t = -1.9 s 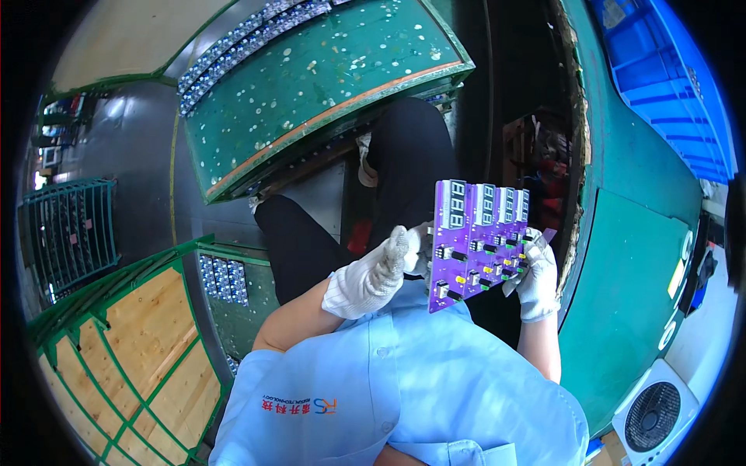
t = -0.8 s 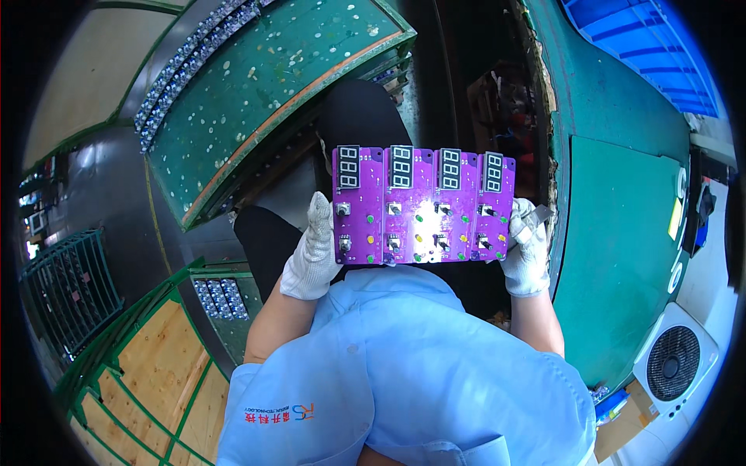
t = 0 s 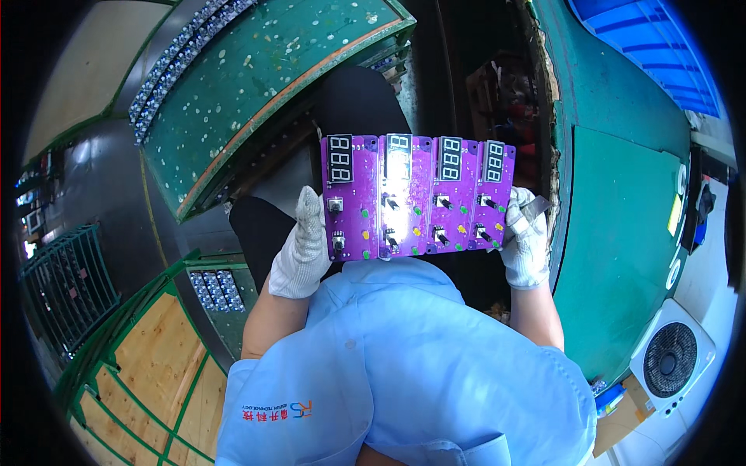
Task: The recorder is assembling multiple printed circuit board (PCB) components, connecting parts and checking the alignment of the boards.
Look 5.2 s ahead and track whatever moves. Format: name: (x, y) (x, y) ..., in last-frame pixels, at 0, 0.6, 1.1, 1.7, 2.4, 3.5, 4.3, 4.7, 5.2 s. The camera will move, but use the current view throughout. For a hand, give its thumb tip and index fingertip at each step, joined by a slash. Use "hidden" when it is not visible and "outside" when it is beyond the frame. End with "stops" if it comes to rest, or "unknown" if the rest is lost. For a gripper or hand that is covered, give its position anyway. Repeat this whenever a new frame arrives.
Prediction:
purple circuit board panel: (417, 195) (417, 198) (419, 198) (426, 186) (425, 184) (422, 186) (417, 185) (420, 188) (366, 172)
flat metal tool: (533, 210) (534, 223) (537, 223) (539, 210) (535, 202) (521, 192) (525, 194) (533, 205) (517, 211)
left hand: (299, 186)/(365, 172) (286, 190)/(350, 174) (286, 189)/(357, 173) (306, 175)/(379, 167) (311, 178)/(375, 166) (347, 173)/(382, 175) (335, 175)/(367, 171) (326, 183)/(345, 172) (304, 184)/(326, 169)
right hand: (507, 205)/(502, 195) (507, 212)/(504, 202) (513, 213)/(509, 200) (517, 196)/(512, 192) (513, 195)/(506, 192) (511, 188)/(500, 186) (510, 194)/(499, 193) (510, 200)/(503, 198) (517, 192)/(508, 186)

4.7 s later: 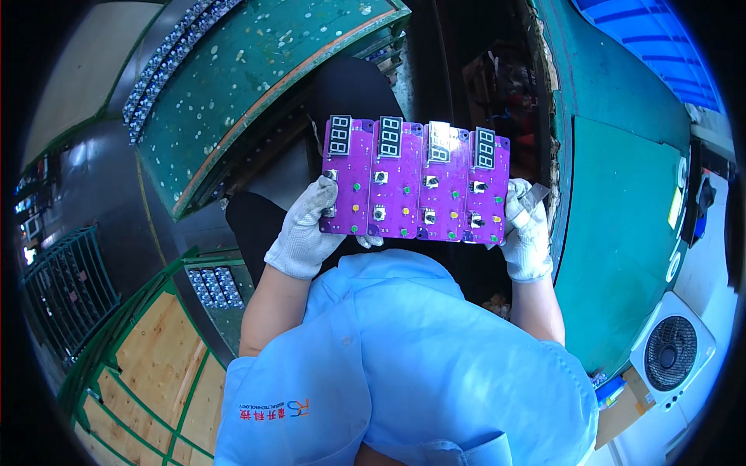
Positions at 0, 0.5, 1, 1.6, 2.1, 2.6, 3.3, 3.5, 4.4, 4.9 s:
purple circuit board panel: (416, 181) (359, 165) (307, 188) (296, 198) (297, 200) (290, 207) (297, 206) (301, 207) (272, 178) (262, 189)
flat metal tool: (533, 197) (517, 203) (407, 219) (396, 230) (401, 219) (401, 221) (407, 233) (403, 236) (437, 177) (344, 157)
left hand: (319, 176)/(339, 165) (296, 178)/(318, 163) (248, 207)/(271, 189) (239, 226)/(251, 205) (243, 231)/(244, 209) (228, 240)/(241, 210) (236, 235)/(247, 213) (246, 237)/(247, 217) (266, 252)/(233, 244) (271, 244)/(244, 261)
right hand: (508, 192)/(502, 190) (516, 183)/(507, 178) (406, 218)/(410, 195) (392, 228)/(405, 204) (399, 214)/(415, 199) (398, 220)/(418, 198) (411, 214)/(421, 202) (412, 216)/(414, 204) (429, 170)/(421, 154) (319, 160)/(357, 154)

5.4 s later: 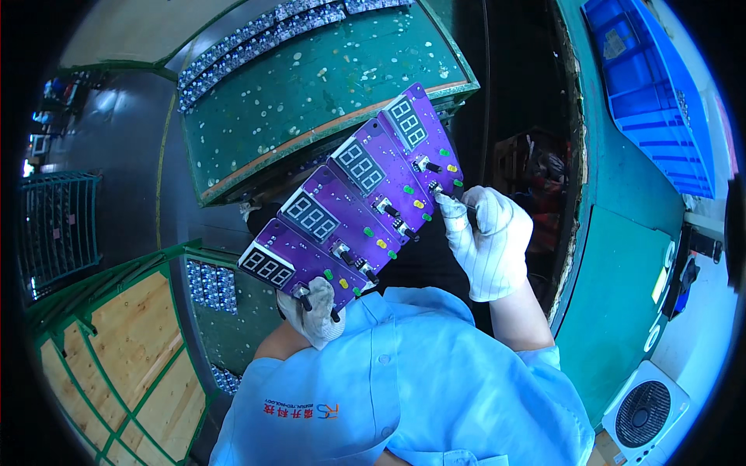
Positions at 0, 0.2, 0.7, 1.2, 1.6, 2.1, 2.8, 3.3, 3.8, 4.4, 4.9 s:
purple circuit board panel: (361, 207) (364, 206) (363, 205) (363, 203) (372, 188) (450, 234) (471, 239) (474, 238) (472, 231) stops
flat metal tool: (462, 206) (465, 203) (467, 201) (468, 201) (488, 218) hidden hidden hidden hidden hidden hidden
left hand: (278, 285)/(298, 269) (278, 284)/(298, 269) (283, 283)/(301, 268) (284, 285)/(301, 271) (294, 271)/(303, 251) (374, 232)/(386, 220) (371, 235)/(423, 222) (348, 237)/(409, 234) (383, 207)/(434, 211) (367, 200)/(426, 203) (378, 196)/(430, 207)
right hand: (443, 199)/(470, 210) (444, 198)/(472, 208) (442, 196)/(475, 204) (442, 196)/(474, 204) (460, 211)/(490, 216) (542, 219)/(535, 211) (539, 224)/(525, 213) (535, 217)/(521, 209) (538, 220)/(530, 213) (541, 221)/(530, 211) (542, 225)/(532, 208)

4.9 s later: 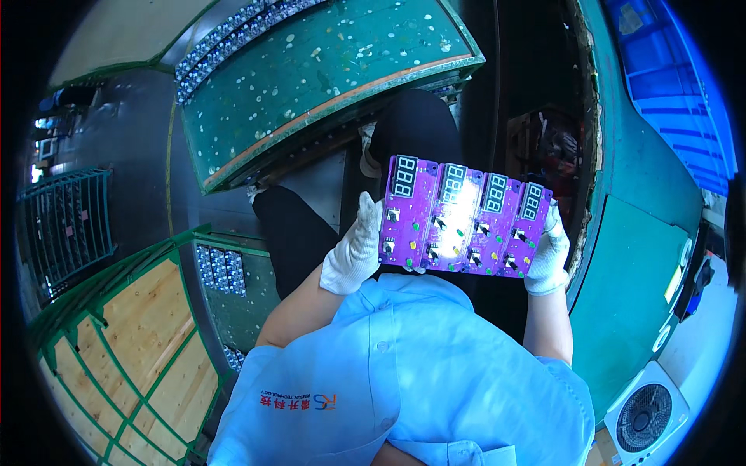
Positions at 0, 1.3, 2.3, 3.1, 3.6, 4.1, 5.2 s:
purple circuit board panel: (466, 218) (296, 237) (230, 240) (211, 284) (249, 300) (264, 294) (264, 278)
flat metal tool: hidden hidden (301, 266) (232, 297) (253, 282) (285, 217) (329, 112)
left hand: (354, 185)/(422, 192) (245, 246)/(272, 225) (203, 252)/(237, 227) (247, 288)/(228, 291) (267, 300)/(267, 297) (282, 300)/(280, 298) (281, 288)/(283, 284)
right hand: (548, 215)/(538, 194) (455, 162)/(426, 156) (267, 191)/(274, 166) (201, 275)/(202, 267) (219, 254)/(232, 258) (260, 181)/(262, 194) (303, 81)/(308, 83)

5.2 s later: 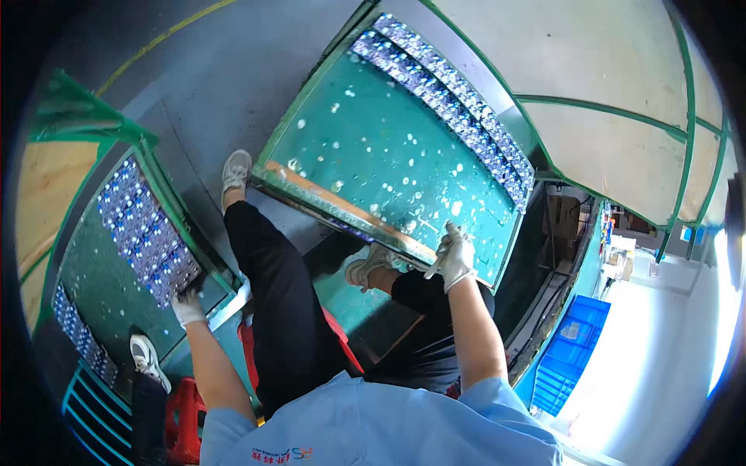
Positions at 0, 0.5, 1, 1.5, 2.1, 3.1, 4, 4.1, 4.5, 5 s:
flat metal tool: (436, 266) (461, 178) (452, 179) hidden hidden (439, 419) stops
purple circuit board panel: (490, 155) (485, 149) (485, 155) (491, 250) (470, 366) (475, 398) (495, 404) (471, 396) stops
purple circuit board panel: (449, 110) (449, 110) (439, 110) (451, 207) (445, 216) stops
left hand: (176, 296)/(177, 290) (203, 320)/(205, 321) (203, 301)/(199, 299) (244, 288)/(232, 269) (393, 356)/(396, 329) (484, 400)/(473, 379) (478, 407)/(481, 366) (481, 408)/(482, 366) (471, 388)/(482, 360) (467, 392)/(482, 363)
right hand: (446, 224)/(444, 228) (490, 161)/(477, 164) (485, 167)/(480, 168) (476, 254)/(474, 256) (487, 345)/(485, 333) (469, 396)/(462, 387) unknown

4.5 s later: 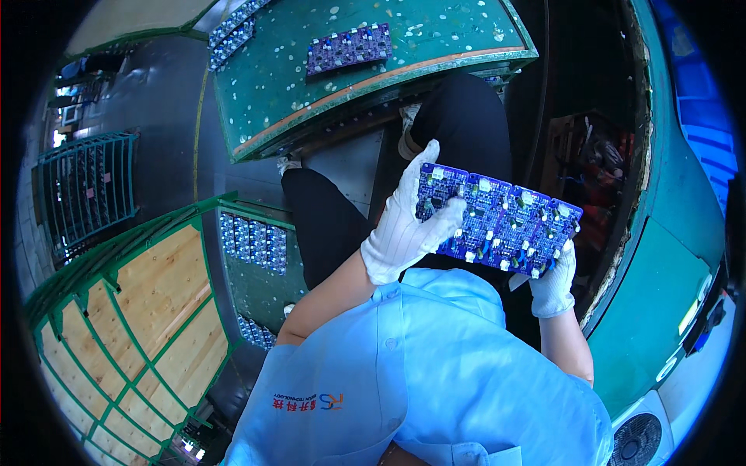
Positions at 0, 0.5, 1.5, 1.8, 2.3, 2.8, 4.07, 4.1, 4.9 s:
flat metal tool: (518, 281) (516, 281) (512, 291) (511, 291) (512, 289) (513, 290) stops
purple circuit board panel: (495, 221) (496, 224) (485, 224) stops
left hand: (456, 207)/(439, 148) (444, 218)/(435, 154) (380, 167)/(437, 154) (381, 167)/(437, 155) (379, 167)/(436, 153) (375, 164)/(430, 153) (371, 164)/(426, 153) (373, 163)/(428, 153) (375, 159)/(431, 157)
right hand: (564, 235)/(550, 218) (557, 228)/(543, 216) (548, 232)/(532, 221) (545, 231)/(530, 221) (548, 231)/(533, 221) (555, 232)/(527, 221) (551, 238)/(519, 224) stops

